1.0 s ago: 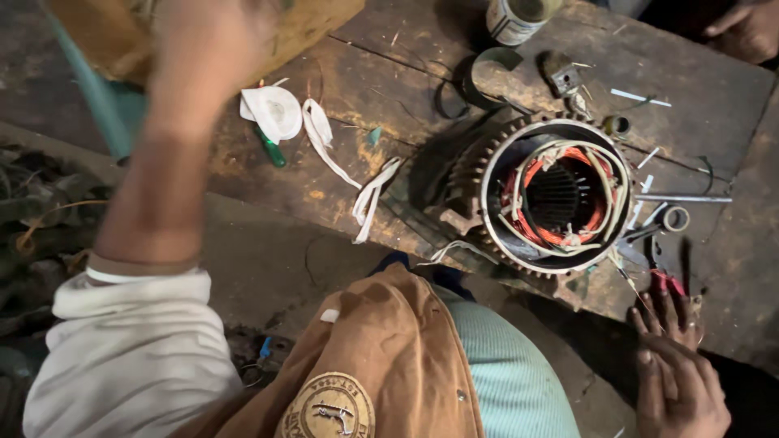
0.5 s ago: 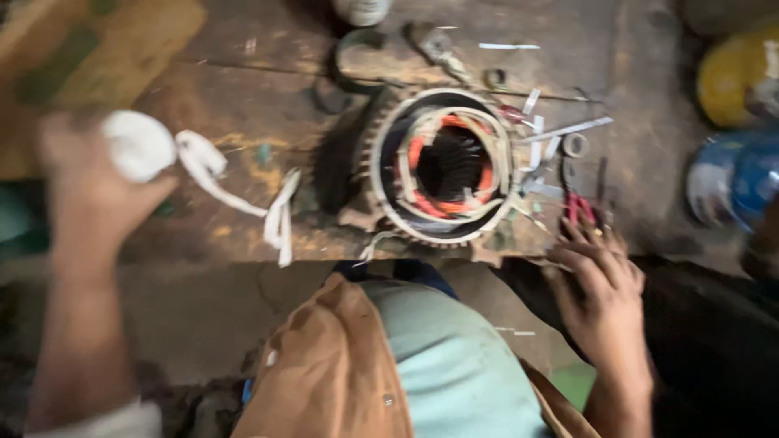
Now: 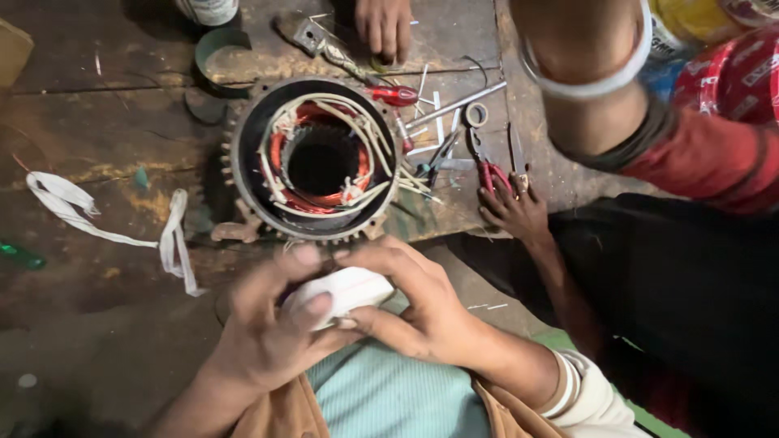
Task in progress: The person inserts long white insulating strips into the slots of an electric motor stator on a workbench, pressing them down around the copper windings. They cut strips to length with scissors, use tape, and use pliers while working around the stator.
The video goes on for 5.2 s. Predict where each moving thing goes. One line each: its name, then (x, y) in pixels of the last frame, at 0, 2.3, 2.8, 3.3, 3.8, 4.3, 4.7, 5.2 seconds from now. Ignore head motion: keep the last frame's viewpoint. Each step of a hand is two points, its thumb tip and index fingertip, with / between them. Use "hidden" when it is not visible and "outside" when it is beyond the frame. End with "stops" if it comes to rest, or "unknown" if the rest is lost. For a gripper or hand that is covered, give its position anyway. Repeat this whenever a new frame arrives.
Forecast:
roll of white cotton tape: (342, 296) hidden (339, 401) (533, 321) (367, 344) (460, 269) (527, 177) (544, 136)
gold-handled scissors: (517, 170) (517, 170) (517, 170) (517, 170) (517, 170) (517, 170) (503, 153) (515, 191)
right hand: (343, 318)/(339, 253) (567, 290)/(574, 278) (370, 406)/(361, 361) (522, 327)/(543, 296) (392, 363)/(389, 312) (490, 214)/(493, 197) (488, 216)/(506, 196) (505, 225)/(522, 212)

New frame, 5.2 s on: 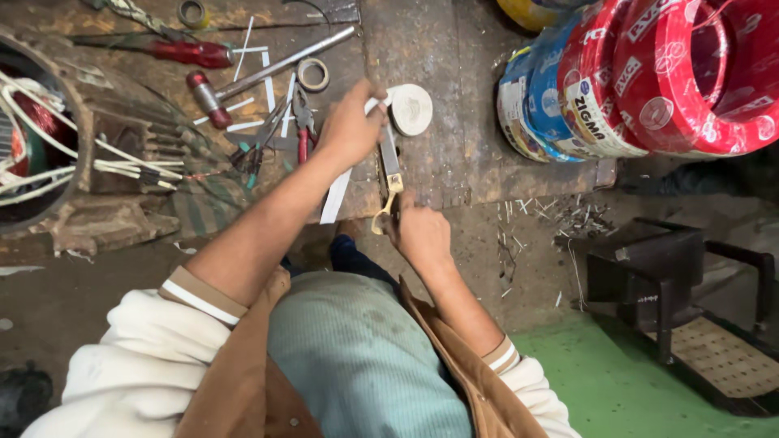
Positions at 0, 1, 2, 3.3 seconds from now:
gold-handled scissors: (393, 178) (443, 185) (466, 154) hidden
long strip of white cotton tape: (335, 197) (346, 213) (180, 255) (25, 300)
left hand: (385, 107)/(380, 96) (421, 143)/(419, 159) (304, 228)/(312, 210) (52, 332)/(57, 323)
right hand: (383, 218)/(410, 203) (496, 212)/(429, 238) (459, 185)/(480, 179) unknown

